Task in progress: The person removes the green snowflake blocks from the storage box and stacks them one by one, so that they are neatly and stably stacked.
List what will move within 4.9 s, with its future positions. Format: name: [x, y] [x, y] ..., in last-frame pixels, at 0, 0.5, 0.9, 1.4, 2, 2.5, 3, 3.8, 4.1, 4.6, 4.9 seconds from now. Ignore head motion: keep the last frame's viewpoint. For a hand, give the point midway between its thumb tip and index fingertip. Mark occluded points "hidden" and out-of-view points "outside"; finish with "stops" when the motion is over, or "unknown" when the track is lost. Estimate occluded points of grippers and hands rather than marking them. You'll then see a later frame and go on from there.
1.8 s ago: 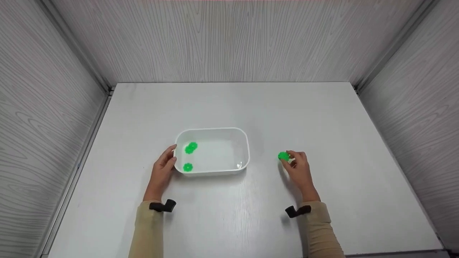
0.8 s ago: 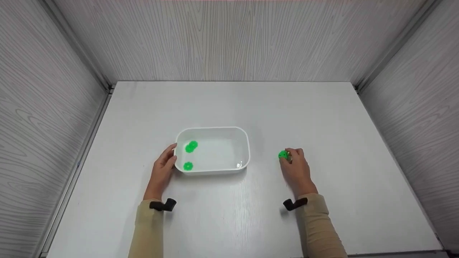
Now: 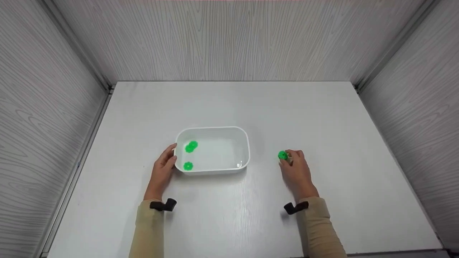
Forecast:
right hand: [280, 152] [280, 152] [273, 151] [265, 149] [254, 145] [242, 140] [228, 138] [205, 144] [199, 148] [191, 154] [188, 157]

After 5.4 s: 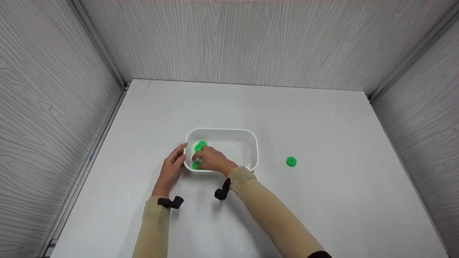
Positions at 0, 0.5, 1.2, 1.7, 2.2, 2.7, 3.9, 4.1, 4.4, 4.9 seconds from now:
green snowflake block: [196, 166] [196, 165] [197, 165] [197, 158] [200, 157] [205, 153] [232, 154] [238, 154] [245, 156] [264, 154]
right hand: [192, 161] [192, 162] [193, 162] [195, 155] [196, 153] [201, 150] [227, 151] [233, 151] [240, 153] [261, 151]

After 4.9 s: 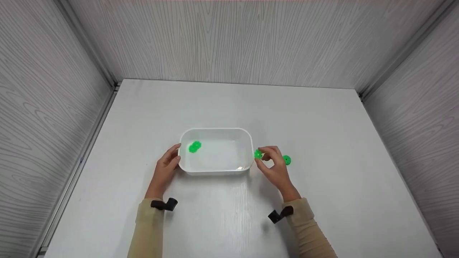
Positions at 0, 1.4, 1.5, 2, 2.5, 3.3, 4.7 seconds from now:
green snowflake block: [258, 154] [292, 158] [291, 158] [287, 158] stops
right hand: [256, 151] [288, 155] [287, 155] [284, 156] [282, 156] [283, 156] [255, 145]

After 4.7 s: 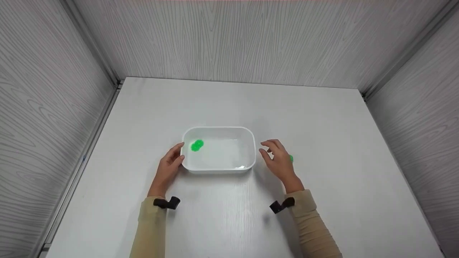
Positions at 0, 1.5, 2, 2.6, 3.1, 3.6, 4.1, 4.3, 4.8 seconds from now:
right hand: [257, 144] [212, 135] [197, 138] [192, 143] [194, 144] stops

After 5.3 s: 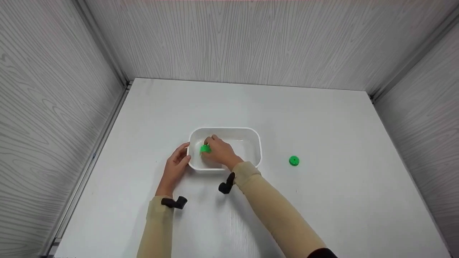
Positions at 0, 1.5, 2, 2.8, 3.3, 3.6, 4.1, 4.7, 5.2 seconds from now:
green snowflake block: [207, 148] [214, 148] [223, 146] [242, 145] [262, 147] [272, 150] [294, 153] [298, 158] [297, 158]
right hand: [201, 145] [210, 145] [218, 143] [237, 142] [258, 143] [267, 147] [289, 150] [293, 154] [293, 155]

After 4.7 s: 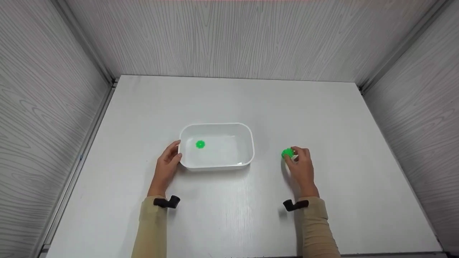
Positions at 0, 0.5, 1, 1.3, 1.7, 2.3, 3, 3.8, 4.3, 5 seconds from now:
right hand: [285, 148] [284, 149] [283, 149] [283, 149] [282, 149] [274, 146] [260, 142] [245, 141] [233, 143] [214, 137]

